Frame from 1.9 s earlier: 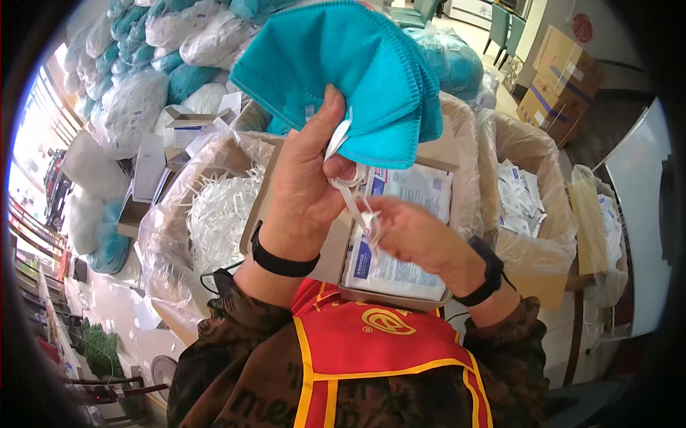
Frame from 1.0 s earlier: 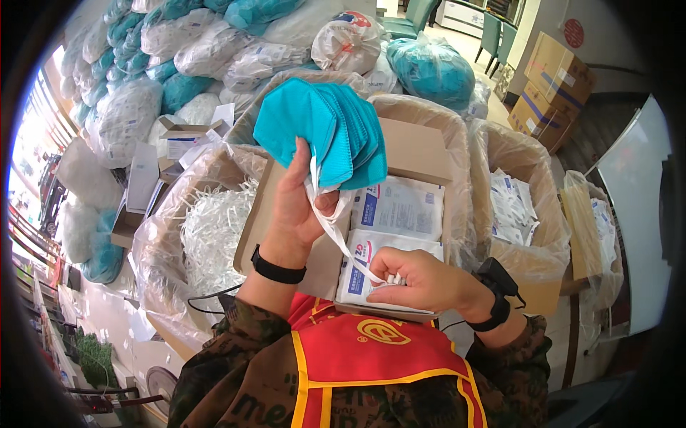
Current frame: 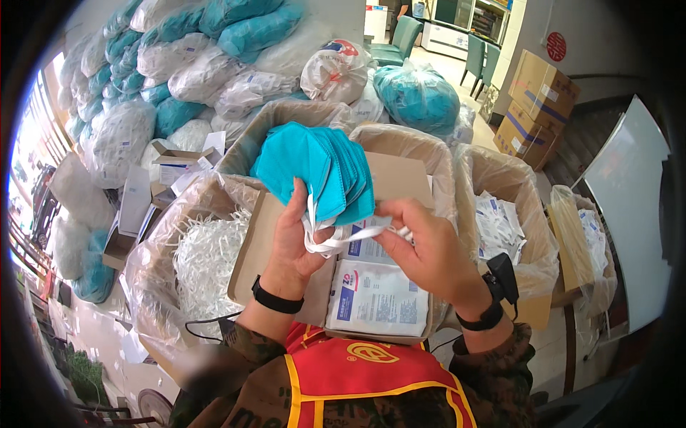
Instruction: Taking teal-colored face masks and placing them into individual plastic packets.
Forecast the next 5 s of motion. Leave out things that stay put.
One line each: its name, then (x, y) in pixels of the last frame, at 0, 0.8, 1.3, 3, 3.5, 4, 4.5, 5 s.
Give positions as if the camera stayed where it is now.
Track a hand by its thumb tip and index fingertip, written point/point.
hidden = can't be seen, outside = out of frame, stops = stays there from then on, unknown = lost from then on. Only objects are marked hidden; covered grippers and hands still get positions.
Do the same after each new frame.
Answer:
stack of teal face masks: (315, 169) (338, 189) (354, 202) (303, 118) (300, 113) (310, 116) (312, 116) (296, 121)
left hand: (292, 179)/(327, 180) (306, 192)/(348, 195) (330, 201)/(361, 202) (278, 128)/(305, 139) (280, 123)/(305, 132) (294, 125)/(324, 139) (298, 126)/(326, 141) (275, 126)/(303, 136)
right hand: (380, 233)/(381, 211) (382, 238)/(385, 209) (389, 250)/(386, 229) (378, 254)/(371, 243) (378, 261)/(384, 252) (367, 244)/(360, 241) (347, 263)/(341, 251) (342, 260)/(339, 264)

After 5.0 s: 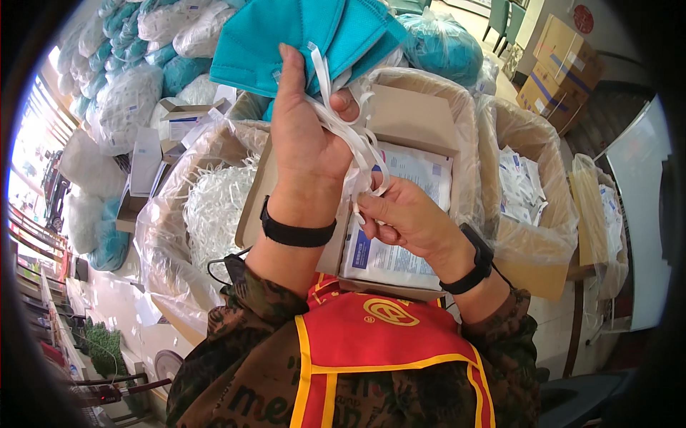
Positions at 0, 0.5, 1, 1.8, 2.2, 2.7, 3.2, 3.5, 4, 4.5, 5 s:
stack of teal face masks: (305, 41) (285, 49) (248, 48) (326, 224) (216, 94) (298, 70) (303, 58) (257, 53) (293, 77) (351, 126) (358, 138)
left hand: (281, 47)/(314, 57) (265, 56)/(293, 64) (227, 58)/(265, 56) (290, 205)/(304, 184) (204, 101)/(216, 98) (260, 70)/(301, 68) (277, 55)/(312, 54) (230, 57)/(268, 50) (284, 103)/(308, 96) (337, 129)/(355, 136) (343, 139)/(358, 145)
right hand: (359, 198)/(355, 204) (387, 194)/(372, 198) (430, 215)/(424, 229) (466, 275)/(465, 292) (493, 231)/(485, 249) (381, 220)/(361, 190) (350, 241)/(335, 240) (354, 255)/(347, 261) (469, 250)/(459, 254) (526, 301)/(519, 301) (519, 297)/(509, 298)

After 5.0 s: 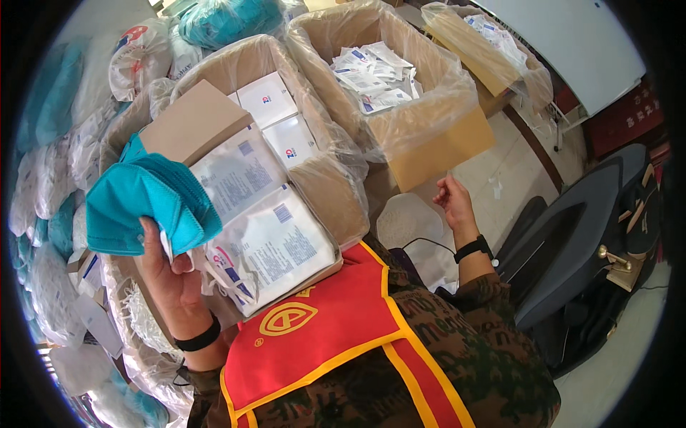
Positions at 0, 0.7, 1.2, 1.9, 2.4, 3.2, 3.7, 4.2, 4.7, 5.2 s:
stack of teal face masks: (150, 205) (235, 271) (221, 146) (174, 202) (198, 216) (231, 346) (135, 273) (152, 240) (207, 283) (121, 318)
bunch of white elastic straps: hidden hidden hidden hidden (232, 251) (335, 395) (281, 215) (224, 245) (237, 302) (377, 221)
left hand: (140, 221)/(156, 210) (225, 250)/(207, 219) (164, 262)/(135, 237) (178, 251)/(165, 216) (192, 249)/(184, 230) (231, 384)/(224, 380) (146, 303)/(141, 301) (164, 272)/(154, 263) (225, 320)/(216, 310) (134, 349)/(124, 345)
right hand: (450, 175)/(440, 183) (256, 261)/(196, 226) (227, 134)/(220, 106) (244, 183)/(223, 177) (262, 274)/(249, 274) outside/(384, 423) (275, 239)/(267, 237) (229, 265)/(219, 261) (253, 297)/(253, 290) (372, 254)/(387, 246)

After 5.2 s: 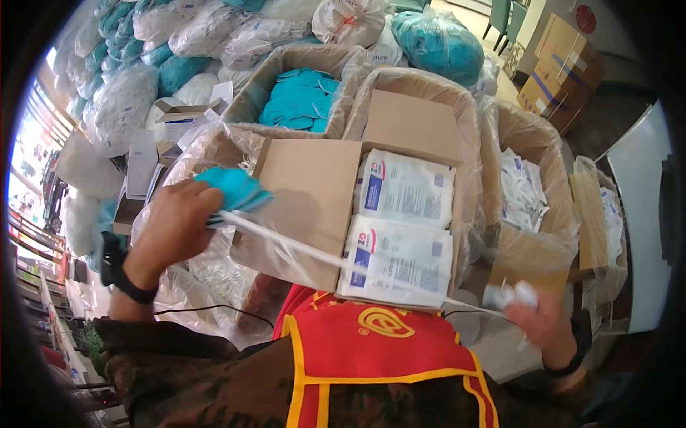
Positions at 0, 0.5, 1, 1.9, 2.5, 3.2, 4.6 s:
stack of teal face masks: (230, 190) (369, 165) (388, 241) (315, 178) (419, 231) (383, 188) (387, 293)
bunch of white elastic straps: (514, 297) (396, 243) (406, 254) (476, 249) (470, 198) (434, 233) (417, 280)
left hand: (211, 222)/(210, 212) (343, 193)/(350, 192) (363, 271)/(370, 253) (313, 202)/(311, 169) (362, 287)/(387, 213) (353, 216)/(377, 204) (368, 302)/(378, 275)
right hand: (501, 314)/(505, 316) (390, 239)/(373, 237) (424, 268)/(431, 266) (464, 258)/(459, 259) (447, 236)/(426, 185) (448, 205)/(417, 213) (420, 290)/(431, 282)

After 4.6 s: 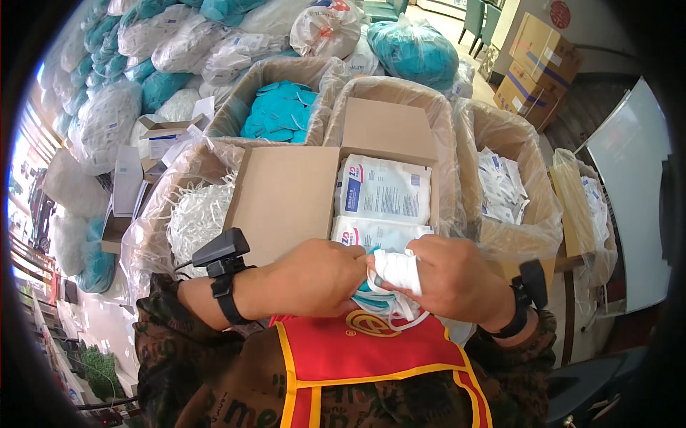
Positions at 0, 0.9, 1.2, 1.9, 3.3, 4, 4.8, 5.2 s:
stack of teal face masks: (370, 289) (319, 191) (344, 194) (352, 323) (367, 235) (194, 209) (271, 103) (271, 103)
bunch of white elastic straps: (397, 273) (432, 212) (379, 228) (403, 377) (411, 236) (527, 275) (404, 210) (350, 222)
left hand: (353, 299)/(359, 272) (293, 221)/(293, 209) (319, 224)/(322, 211) (316, 344)/(327, 328) (346, 269)/(352, 247) (195, 234)/(195, 216) (343, 188)/(331, 147) (342, 242)/(352, 186)
right hand: (401, 282)/(411, 273) (426, 212)/(414, 205) (363, 252)/(349, 236) (404, 410)/(391, 387) (401, 255)/(404, 237) (507, 280)/(508, 272) (398, 203)/(382, 198) (336, 270)/(322, 227)

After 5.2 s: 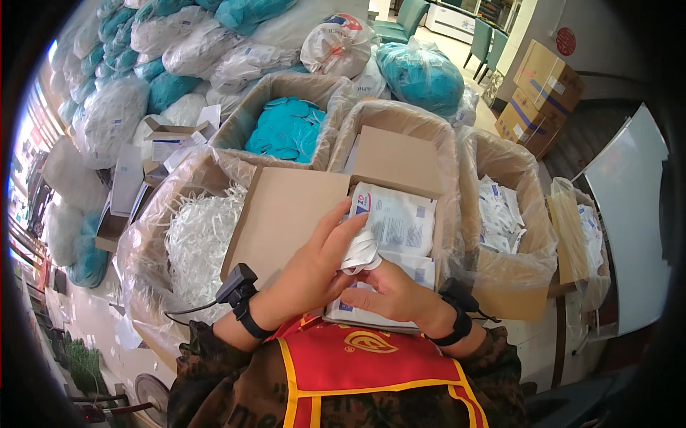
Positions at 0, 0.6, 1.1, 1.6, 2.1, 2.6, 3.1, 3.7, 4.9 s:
bunch of white elastic straps: (359, 251) (158, 196) hidden hidden hidden hidden hidden hidden hidden
white printed mask packet: (397, 280) (397, 280) (374, 293) (389, 297) (378, 299) (378, 316) (408, 320) (369, 316) (394, 314)
single teal face mask: hidden hidden hidden hidden (378, 274) (374, 292) (390, 290) (300, 196) (305, 317)
white printed mask packet: hidden hidden hidden hidden hidden (388, 271) (388, 271) (388, 271) (355, 289)
left hand: (349, 269)/(364, 217) (161, 199)/(145, 176) (340, 267)/(341, 239) (365, 257)/(367, 263) (346, 244)/(346, 235) (359, 296)/(356, 289) (338, 272)/(341, 247) (242, 202)/(243, 203) (355, 271)/(353, 263)
right hand: (344, 297)/(331, 253) (388, 269)/(383, 250) (383, 270)/(391, 264) (383, 272)/(387, 272) (406, 311)/(417, 308) (415, 293)/(422, 288) (420, 272)/(426, 271) (396, 329)/(399, 323) (399, 280)/(394, 266)

